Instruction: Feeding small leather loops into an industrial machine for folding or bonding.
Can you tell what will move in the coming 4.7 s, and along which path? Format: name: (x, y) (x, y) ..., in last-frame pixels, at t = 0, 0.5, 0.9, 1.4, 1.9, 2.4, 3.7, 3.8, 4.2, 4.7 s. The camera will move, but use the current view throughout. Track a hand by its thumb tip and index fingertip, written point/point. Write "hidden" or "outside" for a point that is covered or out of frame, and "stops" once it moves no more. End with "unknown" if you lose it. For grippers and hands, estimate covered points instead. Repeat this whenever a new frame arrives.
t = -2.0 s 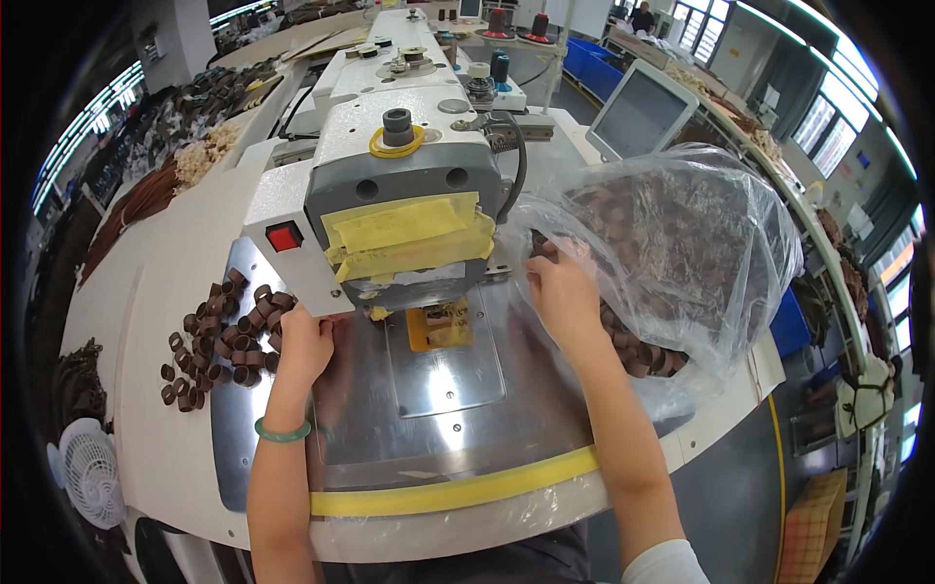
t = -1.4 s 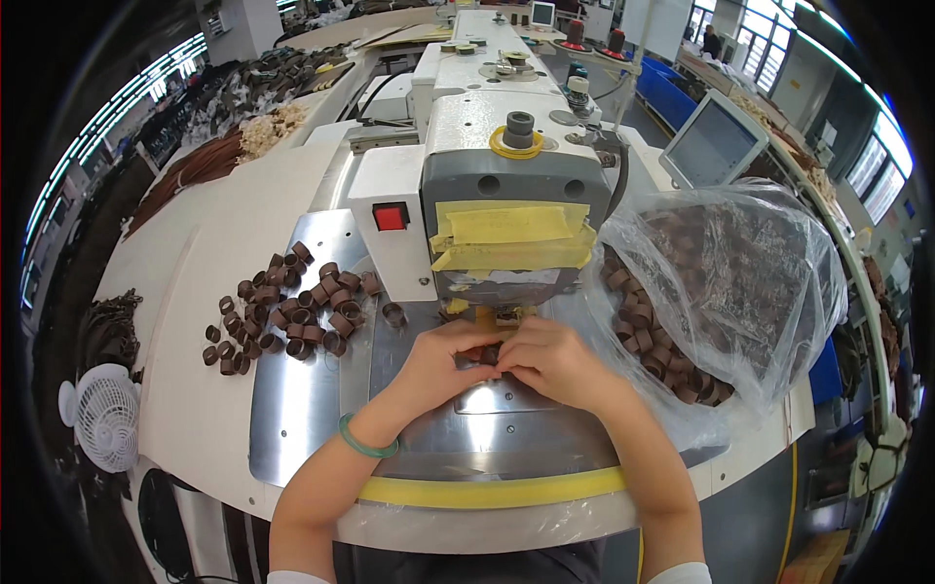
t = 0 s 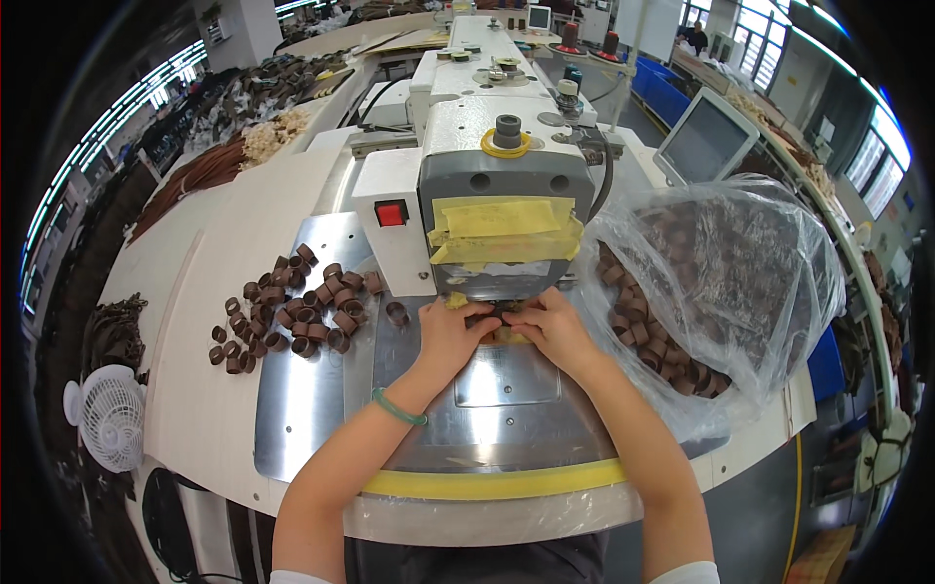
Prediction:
brown leather loop: (498, 314) (504, 311) (505, 311) (505, 310) (502, 309) (501, 318) (411, 321) stops
right hand: (515, 331)/(509, 316) (517, 322)/(521, 309) (516, 321)/(520, 308) (515, 321)/(520, 309) (512, 321)/(518, 309) (517, 327)/(520, 315) (522, 320)/(522, 310) (525, 312)/(526, 303) (519, 323)/(521, 314) (516, 322)/(521, 311)

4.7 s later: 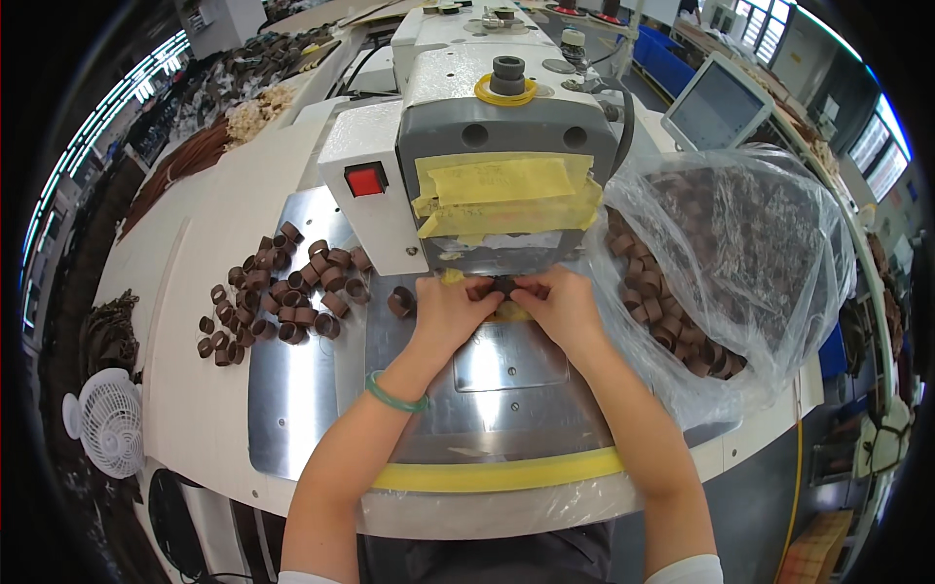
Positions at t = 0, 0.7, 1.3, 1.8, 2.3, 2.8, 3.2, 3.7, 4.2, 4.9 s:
brown leather loop: (504, 286) (504, 286) (500, 284) (504, 286) (506, 294) (485, 329) (485, 321) (384, 290) (389, 301) (389, 301)
brown leather loop: hidden hidden hidden hidden hidden hidden hidden (612, 223) (628, 227) (598, 262)
left hand: (496, 296)/(482, 283) (495, 295)/(487, 285) (492, 297)/(480, 285) (495, 294)/(483, 286) (495, 305)/(483, 290) (473, 330)/(485, 313) (452, 342)/(450, 320) (388, 294)/(393, 289) (492, 356)/(487, 347) (511, 340)/(509, 324)
right hand: (517, 296)/(523, 284) (518, 294)/(524, 282) (516, 295)/(522, 282) (516, 295)/(523, 283) (515, 312)/(526, 299) (491, 351)/(507, 343) (495, 341)/(505, 332) (616, 259)/(609, 249) (628, 256)/(629, 247) (600, 277)/(600, 262)

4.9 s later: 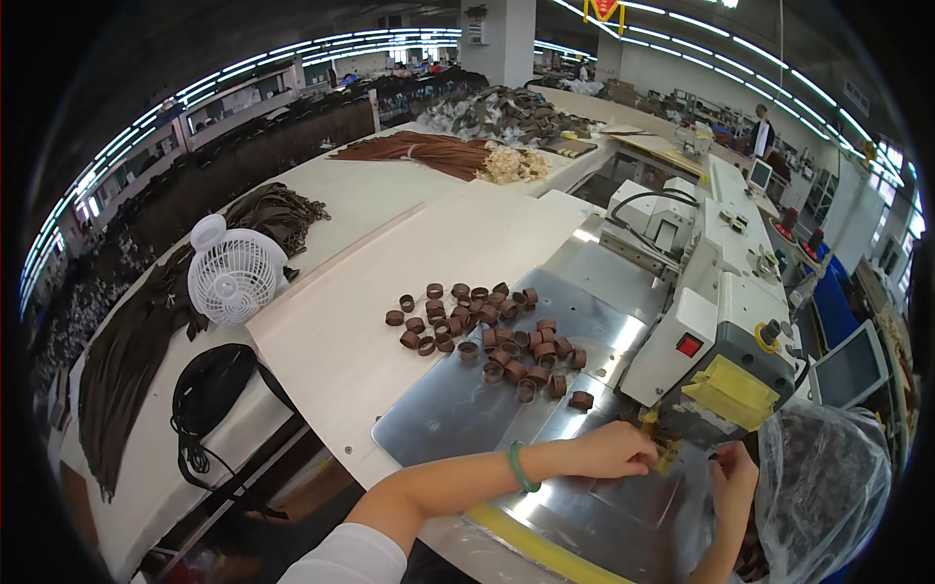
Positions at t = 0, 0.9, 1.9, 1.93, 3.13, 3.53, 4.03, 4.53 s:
brown leather loop: (719, 457) (647, 447) (642, 464) (642, 459) (650, 439) stops
left hand: (639, 479)/(642, 468) (636, 460)/(651, 438) (628, 470)/(639, 457) (629, 465)/(639, 453) (643, 443)/(636, 431) stops
right hand: (713, 468)/(720, 458) (642, 465)/(653, 459) (649, 470)/(650, 467) (651, 465)/(654, 462) (653, 454)/(663, 445) stops

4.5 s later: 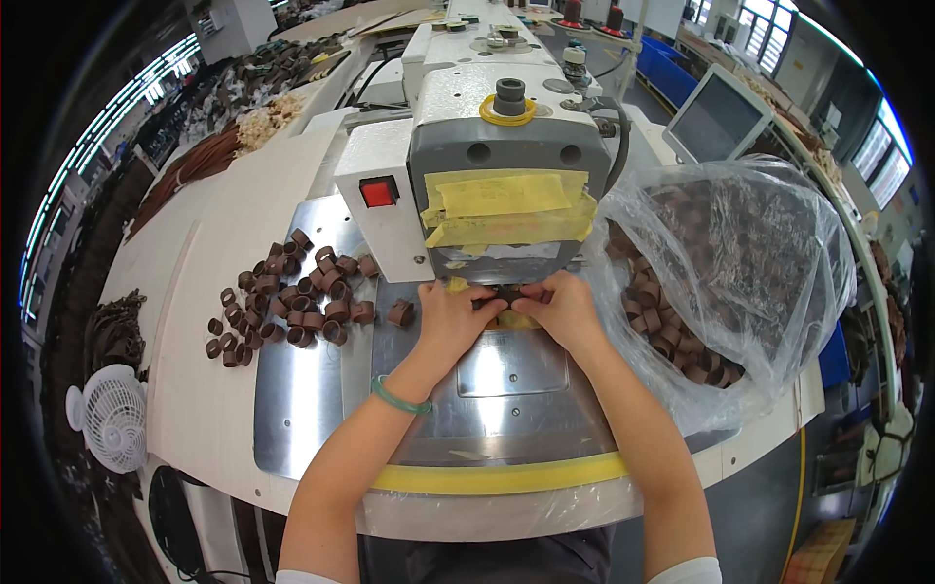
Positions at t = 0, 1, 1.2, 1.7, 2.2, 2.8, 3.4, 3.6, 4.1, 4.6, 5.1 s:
brown leather loop: (508, 293) (508, 294) (510, 303) hidden hidden hidden hidden hidden hidden hidden (403, 311)
brown leather loop: hidden hidden hidden (509, 359) (503, 300) (507, 294) stops
left hand: (502, 305)/(487, 296) (501, 304)/(485, 295) (501, 314)/(489, 306) (500, 319)/(514, 305) (497, 314)/(488, 293) stops
right hand: (519, 307)/(529, 294) (520, 307)/(529, 294) (521, 319)/(524, 300) (506, 364)/(510, 348) (516, 316)/(518, 303) (521, 305)/(529, 292) stops

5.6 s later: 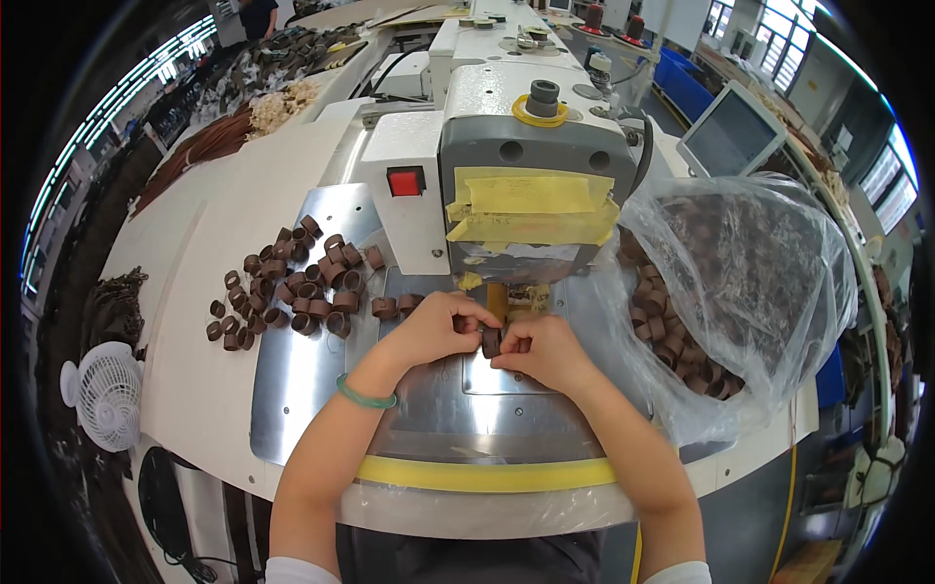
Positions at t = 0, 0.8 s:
left hand: (477, 343)/(493, 327) (402, 289)/(412, 273)
right hand: (496, 369)/(509, 357) (653, 292)/(654, 278)

